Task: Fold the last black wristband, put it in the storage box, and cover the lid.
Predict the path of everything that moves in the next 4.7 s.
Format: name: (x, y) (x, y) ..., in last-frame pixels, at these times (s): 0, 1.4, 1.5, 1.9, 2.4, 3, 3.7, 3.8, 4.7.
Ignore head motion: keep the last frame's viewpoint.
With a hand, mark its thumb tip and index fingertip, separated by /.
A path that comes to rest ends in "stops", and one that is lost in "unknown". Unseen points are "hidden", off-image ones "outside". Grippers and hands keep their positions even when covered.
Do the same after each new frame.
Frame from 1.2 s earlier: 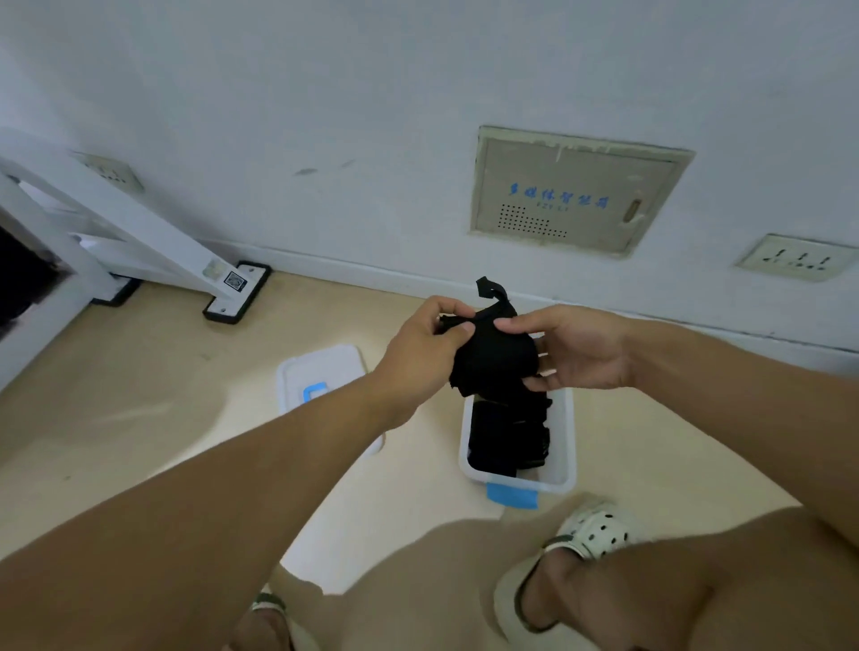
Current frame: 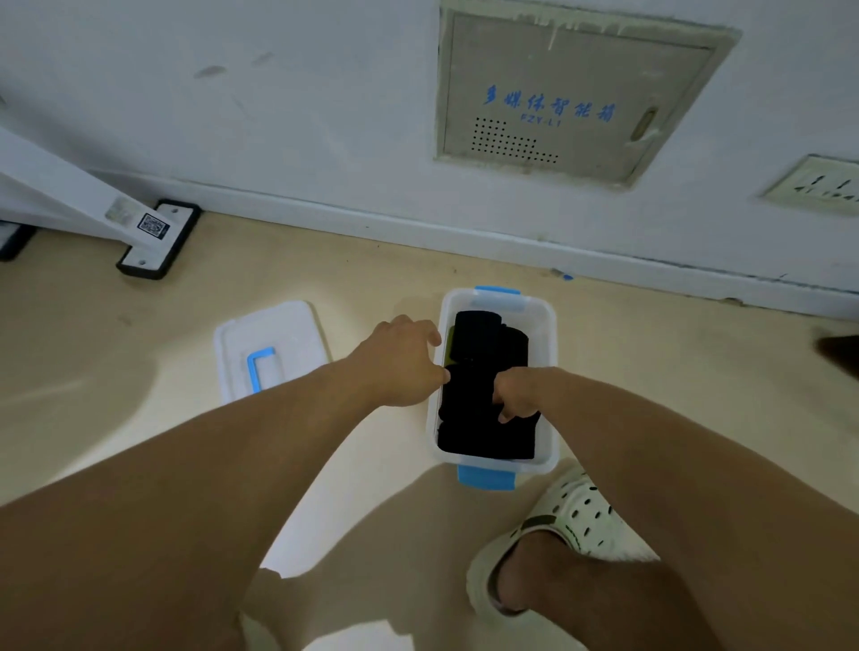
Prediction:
translucent lid with blue handle: (272, 360) (278, 377) (279, 376) (273, 378) (438, 318) (491, 380) (415, 391) (417, 391) (434, 376)
clear storage box with blue latches: (494, 384) (494, 384) (494, 384) (494, 384) (494, 384) (494, 384) (414, 402) (416, 399) (433, 384)
left hand: (450, 368)/(439, 335) (240, 437)/(233, 439) (241, 431)/(236, 439) (246, 432)/(250, 443) (381, 382)/(375, 379) (433, 442)/(425, 428) (299, 373)/(287, 389) (334, 369)/(312, 377) (360, 379)/(340, 379)
right hand: (503, 420)/(505, 406) (329, 408)/(347, 395) (324, 407)/(341, 398) (323, 388)/(339, 380) (503, 373)/(513, 365) (544, 444)/(555, 424) (492, 365)/(518, 352) (493, 377)/(527, 374) (506, 352)/(521, 369)

